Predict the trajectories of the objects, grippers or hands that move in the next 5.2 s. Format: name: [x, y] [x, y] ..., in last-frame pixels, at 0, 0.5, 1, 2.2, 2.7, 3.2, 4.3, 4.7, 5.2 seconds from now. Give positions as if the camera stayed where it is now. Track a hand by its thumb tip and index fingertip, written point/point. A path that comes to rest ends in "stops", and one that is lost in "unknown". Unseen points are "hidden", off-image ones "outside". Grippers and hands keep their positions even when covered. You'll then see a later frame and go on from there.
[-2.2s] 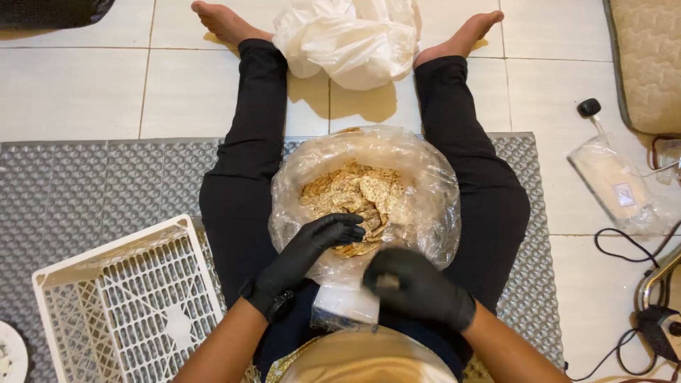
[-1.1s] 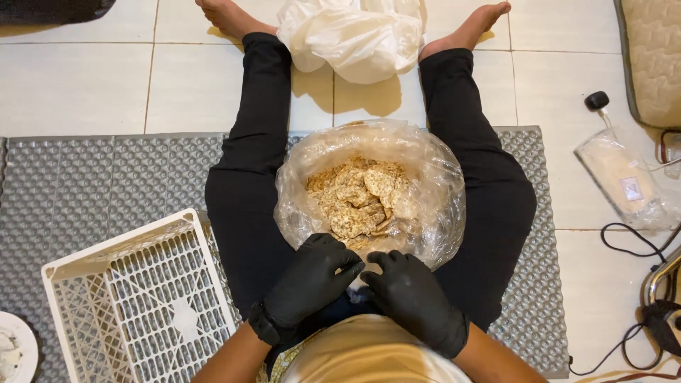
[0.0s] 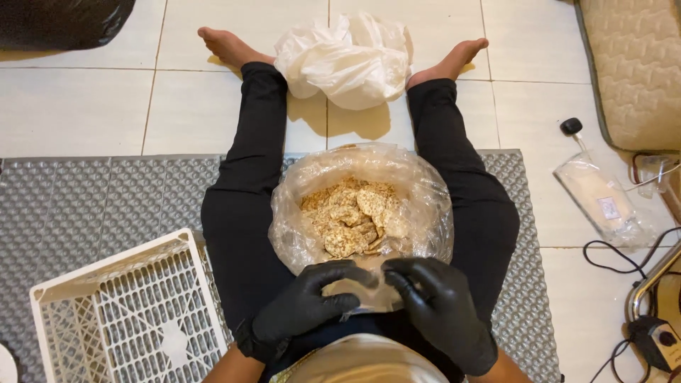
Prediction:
small clear plastic bag: [370, 285] [382, 257] [374, 263] [367, 252] [349, 250] [355, 248] [358, 248] [368, 249] [372, 246]
left hand: [360, 300]/[374, 281] [367, 250]/[368, 254] [346, 253]/[351, 259] [332, 252]/[330, 267] [315, 238]/[318, 245] [314, 234]/[319, 253] [321, 235]/[313, 207] [358, 244]/[360, 248] [359, 252]/[362, 253]
right hand: [389, 278]/[386, 270] [412, 234]/[410, 256] [395, 249]/[396, 255] [396, 248]/[394, 242] [382, 254]/[376, 244] [396, 234]/[410, 256] [401, 236]/[391, 230] [377, 260]/[376, 235] [399, 235]/[394, 221]

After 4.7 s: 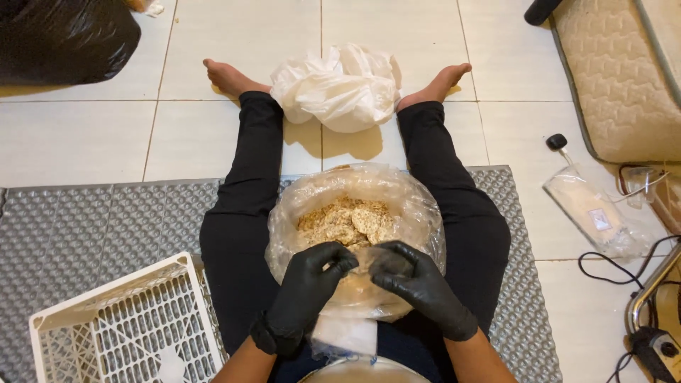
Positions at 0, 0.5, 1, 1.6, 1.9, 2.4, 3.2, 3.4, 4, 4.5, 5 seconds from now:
small clear plastic bag: [362, 266] [366, 263] [364, 256] [372, 273] [367, 267] [360, 273] [361, 279] [363, 278] [373, 261] [361, 252] [359, 259]
left hand: [352, 262]/[354, 265] [354, 270]/[356, 270] [353, 272]/[341, 288] [356, 296]/[361, 298] [343, 279]/[347, 284] [351, 265]/[355, 260] [353, 267]/[354, 262] [351, 269]/[353, 261] [351, 270]/[366, 258] [336, 250]/[344, 233] [343, 262]/[341, 263]
right hand: [371, 277]/[369, 253] [391, 252]/[386, 239] [387, 256]/[384, 270] [392, 253]/[391, 247] [396, 249]/[396, 243] [370, 269]/[372, 265] [382, 288]/[372, 260] [385, 272]/[375, 260] [392, 254]/[384, 241] [386, 255]/[381, 248] [375, 259]/[377, 258]

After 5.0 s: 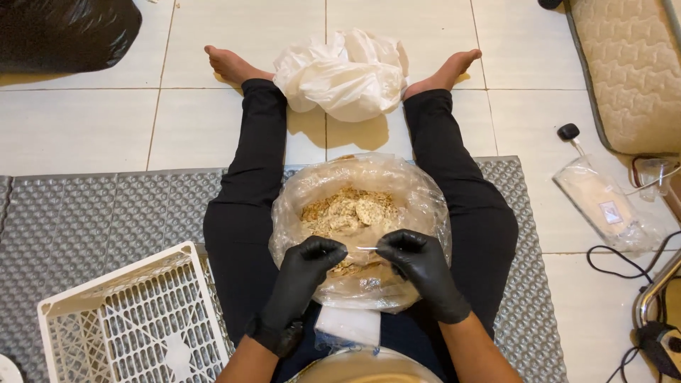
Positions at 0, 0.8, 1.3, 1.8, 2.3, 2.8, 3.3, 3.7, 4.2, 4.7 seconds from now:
small clear plastic bag: [362, 249] [359, 234] [357, 253] [356, 247] [357, 262] [364, 244] [355, 252] [367, 255] [360, 254] [361, 249]
left hand: [345, 252]/[343, 253] [333, 242]/[328, 243] [326, 249]/[332, 262] [333, 253]/[328, 254] [334, 257]/[337, 269] [338, 253]/[328, 254] [325, 251]/[329, 262] [360, 269]/[342, 270] [345, 264]/[339, 267] [341, 260]/[333, 264]
right hand: [378, 249]/[380, 248] [385, 246]/[395, 244] [385, 263]/[379, 256] [379, 252]/[385, 250] [389, 266]/[382, 258] [388, 254]/[401, 254] [378, 257]/[388, 266] [391, 245]/[409, 256] [379, 255]/[382, 251] [384, 252]/[400, 258]

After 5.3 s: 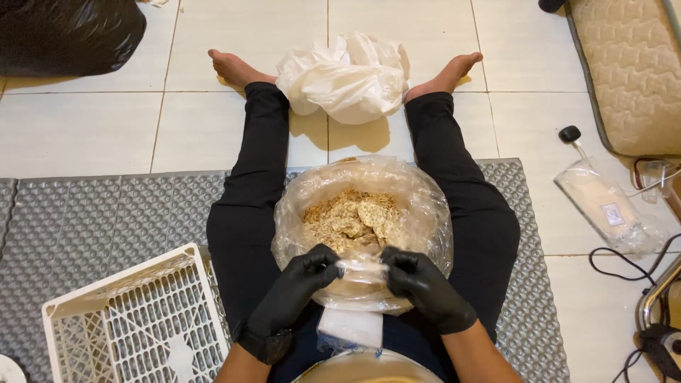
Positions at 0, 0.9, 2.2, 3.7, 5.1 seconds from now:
small clear plastic bag: [361, 266] [358, 250] [361, 249] [368, 256] [384, 262]
left hand: [340, 265]/[336, 277] [332, 249]/[331, 246] [345, 260]/[337, 261] [351, 265]/[339, 269] [354, 247]/[365, 232]
right hand: [384, 270]/[388, 276] [380, 262]/[388, 264] [381, 253]/[384, 250] [391, 248]/[401, 255] [414, 248]/[418, 254]

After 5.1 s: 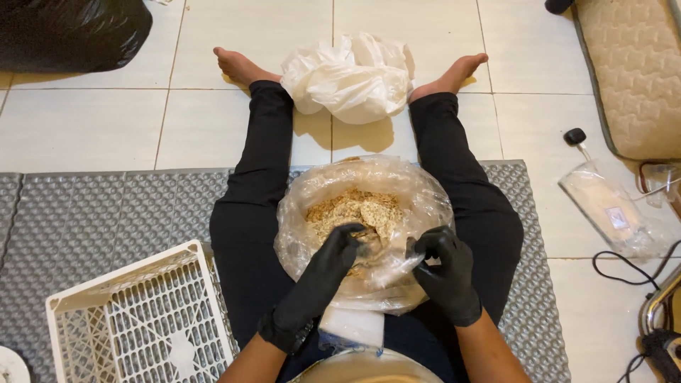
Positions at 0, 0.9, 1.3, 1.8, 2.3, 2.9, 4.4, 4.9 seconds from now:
small clear plastic bag: [385, 261] [332, 222] [336, 228] [342, 242] [339, 244] [323, 232] [343, 251] [342, 251]
round tempeh chip: [373, 214] [367, 211] [368, 226] [360, 239] [335, 243] [316, 232] [335, 249] [334, 247]
left hand: [356, 246]/[367, 231] [322, 219]/[325, 216] [334, 226]/[334, 222] [343, 244]/[339, 236] [339, 246]/[333, 233] [326, 239]/[321, 231] [346, 254]/[341, 238] [343, 254]/[341, 237]
right hand: [416, 247]/[420, 253] [371, 218]/[365, 194] [380, 218]/[379, 205] [369, 239]/[370, 234] [358, 246]/[359, 248] [359, 214]/[356, 200] [374, 254]/[377, 245] [369, 259]/[369, 253]

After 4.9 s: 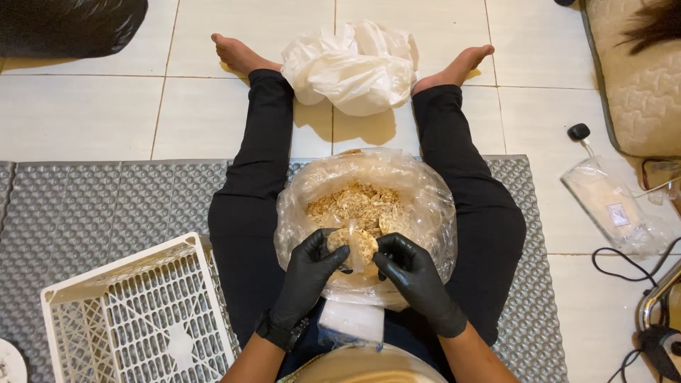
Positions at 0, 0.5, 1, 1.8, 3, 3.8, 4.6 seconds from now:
small clear plastic bag: [346, 247] [346, 248] [323, 235] [327, 241] [339, 243] [348, 244] [323, 228]
round tempeh chip: [337, 243] [337, 246] [313, 232] [318, 241] [330, 240] [337, 241] [309, 227]
round tempeh chip: [363, 247] [364, 247] [338, 233] [347, 244] [346, 245] hidden hidden
round tempeh chip: hidden hidden [387, 222] [376, 226] [370, 245] [367, 245] [335, 227]
left hand: [347, 250]/[345, 232] [352, 255]/[353, 237] [329, 239]/[322, 229] [337, 252]/[331, 238] [335, 245]/[337, 239] [346, 248]/[347, 231] [327, 231]/[319, 217]
right hand: [373, 255]/[373, 250] [372, 257]/[379, 256] [384, 208]/[382, 197] [390, 229]/[392, 220] [381, 258]/[387, 259] [377, 251]/[377, 253] [360, 231]/[356, 215]

